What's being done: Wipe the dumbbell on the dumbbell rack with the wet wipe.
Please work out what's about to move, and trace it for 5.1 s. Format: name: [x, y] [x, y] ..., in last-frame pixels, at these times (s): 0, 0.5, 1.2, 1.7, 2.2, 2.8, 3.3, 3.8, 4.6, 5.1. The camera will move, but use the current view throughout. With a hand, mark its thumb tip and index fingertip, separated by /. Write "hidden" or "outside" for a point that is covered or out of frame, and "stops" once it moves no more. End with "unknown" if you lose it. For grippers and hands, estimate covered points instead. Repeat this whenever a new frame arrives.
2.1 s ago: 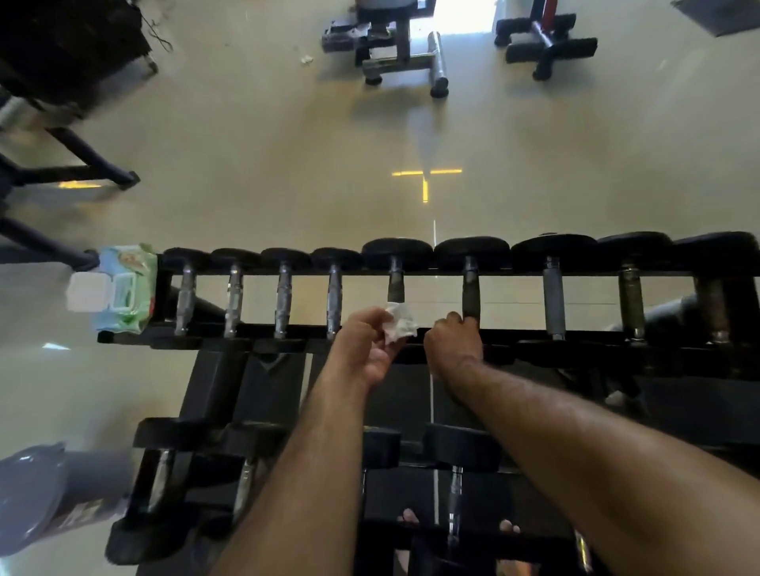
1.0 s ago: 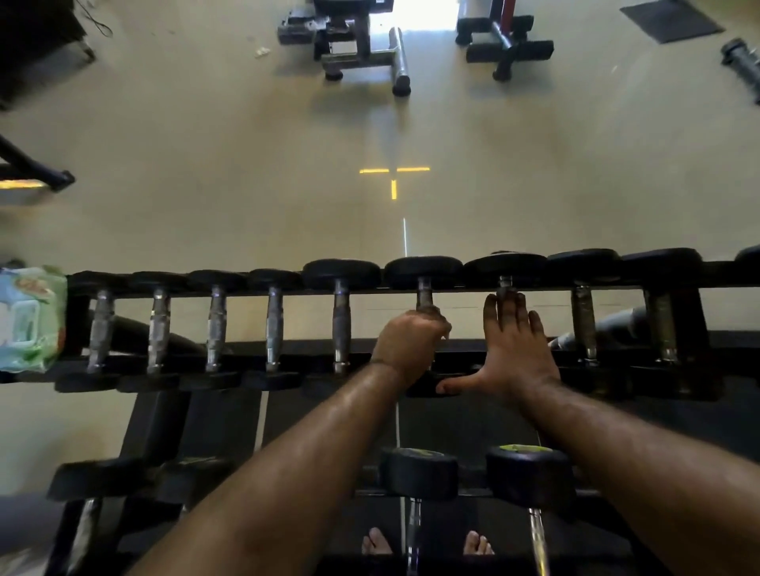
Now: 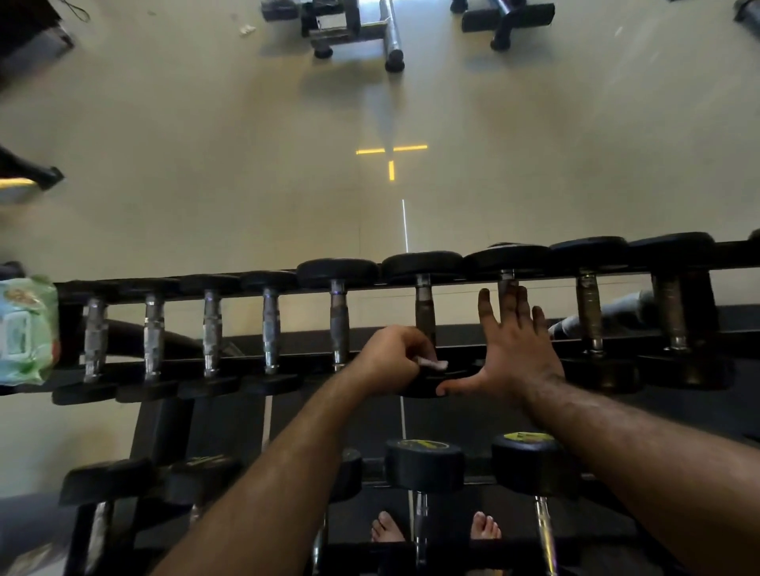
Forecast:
white wet wipe: [432, 363] [451, 347] [435, 354] [425, 359] hidden hidden hidden [363, 324] [344, 313] [421, 292]
left hand: [433, 366]/[434, 357] [443, 344]/[452, 339] [449, 369]/[450, 361] [411, 342]/[429, 343] [420, 348]/[432, 335] [385, 289]/[392, 295] [408, 309]/[416, 303] [356, 319]/[355, 318] [368, 331]/[348, 311] [411, 294]/[419, 287]
right hand: [433, 385]/[486, 287] [436, 384]/[485, 287] [435, 386]/[486, 288] [436, 385]/[486, 288] [434, 384]/[484, 288] [432, 385]/[482, 291] [433, 384]/[485, 293] [404, 407]/[410, 344] [406, 404]/[407, 373] [441, 366]/[502, 283]

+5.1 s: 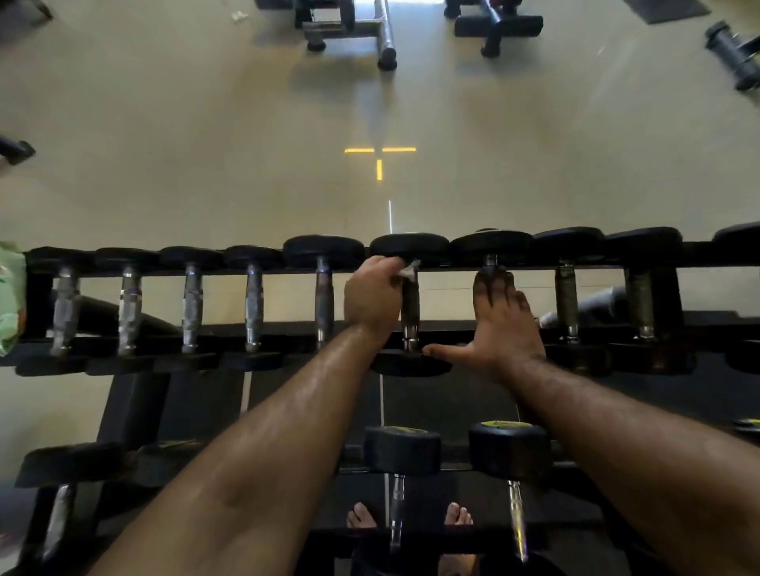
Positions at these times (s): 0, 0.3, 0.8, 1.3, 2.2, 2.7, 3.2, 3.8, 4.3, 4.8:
white wet wipe: [407, 272] [416, 345] [412, 342] [407, 338] [396, 319] hidden hidden hidden [417, 320] [442, 353]
left hand: [397, 273]/[405, 268] [409, 347]/[415, 339] [404, 337]/[413, 327] [401, 333]/[407, 330] [394, 321]/[392, 318] [419, 330]/[427, 323] [424, 348]/[424, 343] [417, 293]/[432, 294] [415, 321]/[423, 316] [439, 362]/[430, 344]
right hand: [425, 344]/[485, 267] [424, 346]/[481, 265] [424, 345]/[475, 267] [428, 343]/[471, 269] [422, 353]/[470, 268] [423, 354]/[473, 267] [423, 355]/[471, 269] [422, 356]/[471, 267] [425, 360]/[472, 268] [469, 355]/[491, 308]

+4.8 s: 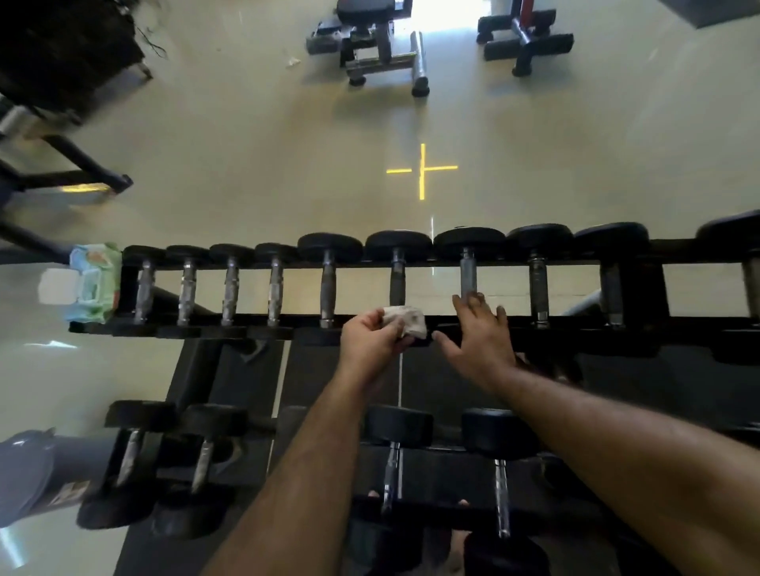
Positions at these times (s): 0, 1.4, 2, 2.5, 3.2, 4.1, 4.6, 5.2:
white wet wipe: [405, 321] [593, 331] [461, 287] [476, 254] [487, 299] hidden hidden hidden
left hand: [400, 326]/[397, 315] [610, 344]/[591, 327] [454, 302]/[459, 285] [464, 255]/[472, 242] [468, 308]/[488, 301] [456, 300]/[461, 291] [476, 309]/[481, 299] [469, 283]/[476, 282]
right hand: [434, 328]/[459, 291] [605, 337]/[600, 340] [492, 304]/[553, 261] [482, 323]/[545, 262] stops

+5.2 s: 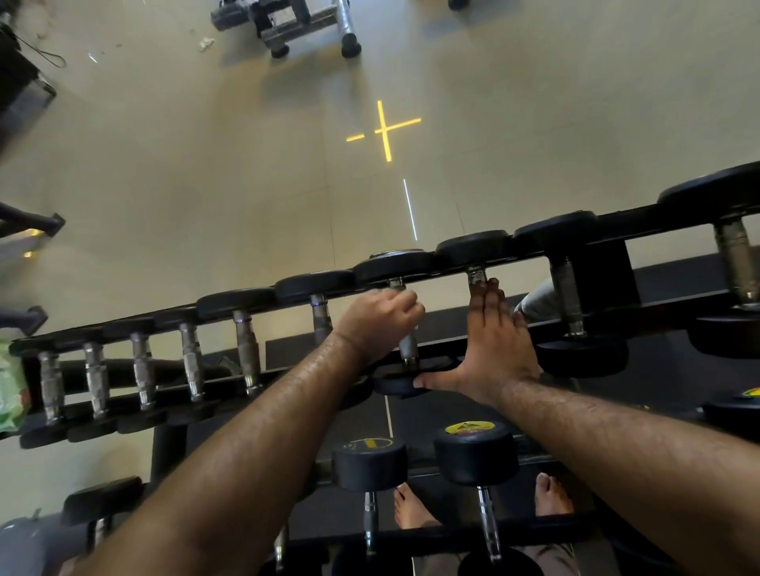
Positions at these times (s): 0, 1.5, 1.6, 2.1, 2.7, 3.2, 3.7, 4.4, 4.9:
white wet wipe: hidden [373, 361] [386, 354] [300, 338] [305, 353] [378, 298] [392, 313] [412, 335] [407, 344]
left hand: [401, 321]/[408, 319] [372, 357]/[386, 356] [384, 362]/[394, 353] [311, 345]/[305, 329] [321, 359]/[304, 347] [365, 304]/[374, 301] [395, 312]/[403, 314] [404, 329]/[416, 328] [422, 363]/[432, 351]
right hand: [415, 378]/[483, 283] [413, 379]/[482, 282] [415, 379]/[483, 283] [367, 414]/[371, 380] [388, 403]/[385, 370] [409, 366]/[472, 274] [409, 364]/[472, 275] [409, 377]/[471, 277] [409, 377]/[471, 278]

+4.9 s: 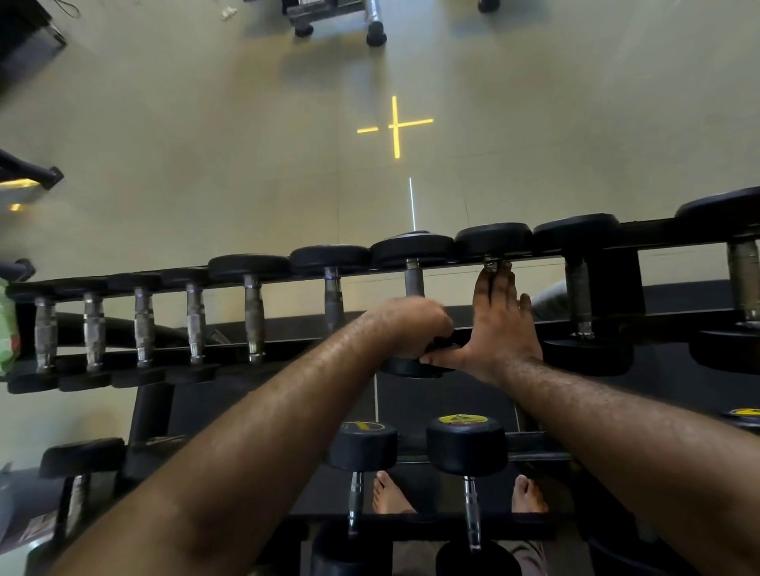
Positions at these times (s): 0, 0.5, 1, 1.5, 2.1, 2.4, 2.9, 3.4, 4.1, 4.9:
white wet wipe: [419, 325] [414, 334] [446, 331] [439, 343] [320, 308] [314, 315] [383, 282] hidden hidden hidden
left hand: [432, 345]/[443, 335] [412, 341]/[424, 318] [440, 331]/[448, 327] [434, 347]/[442, 339] [313, 312]/[321, 304] [310, 319]/[316, 310] [372, 286]/[377, 291] [405, 308]/[409, 307] [430, 345]/[442, 336] [393, 296]/[414, 279]
right hand: [421, 355]/[488, 268] [422, 353]/[487, 269] [423, 359]/[485, 267] [423, 355]/[476, 281] [392, 366]/[391, 348] [392, 362]/[387, 360] [423, 355]/[475, 267] [420, 365]/[466, 280] [423, 365]/[464, 286] [421, 365]/[465, 306]

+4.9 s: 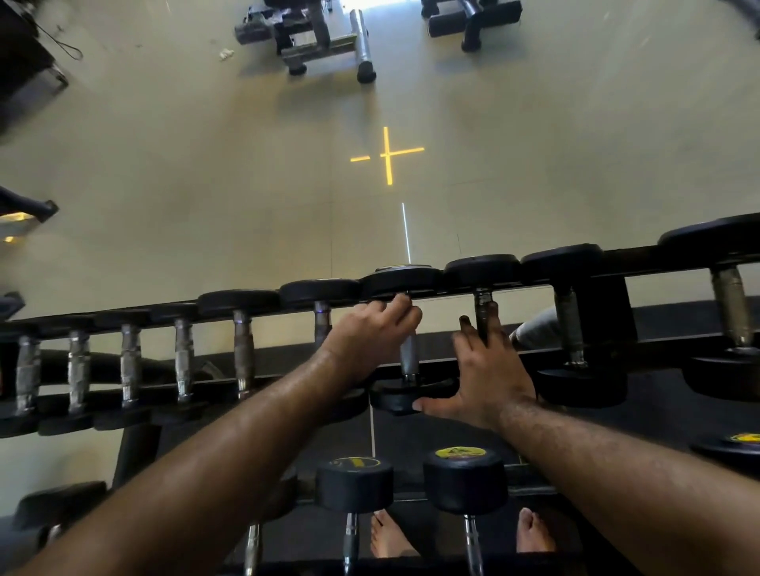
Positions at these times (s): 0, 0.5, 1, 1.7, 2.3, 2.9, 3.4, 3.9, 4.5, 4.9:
white wet wipe: hidden [392, 349] [395, 374] [432, 374] [445, 400] [630, 541] outside [668, 481] [490, 347] [492, 295]
left hand: [384, 328]/[405, 311] [388, 345]/[390, 336] [389, 380]/[406, 378] [420, 381]/[442, 376] [437, 406]/[447, 366] outside/[577, 503] outside [662, 507]/[671, 493] [497, 347]/[486, 345] [480, 317]/[483, 300]
right hand: [413, 401]/[457, 337] [413, 401]/[458, 340] [413, 402]/[456, 337] [415, 402]/[456, 322] [467, 402]/[463, 391] [633, 520]/[617, 480] outside [737, 420]/[730, 414] [524, 381]/[582, 296] [518, 396]/[576, 292]

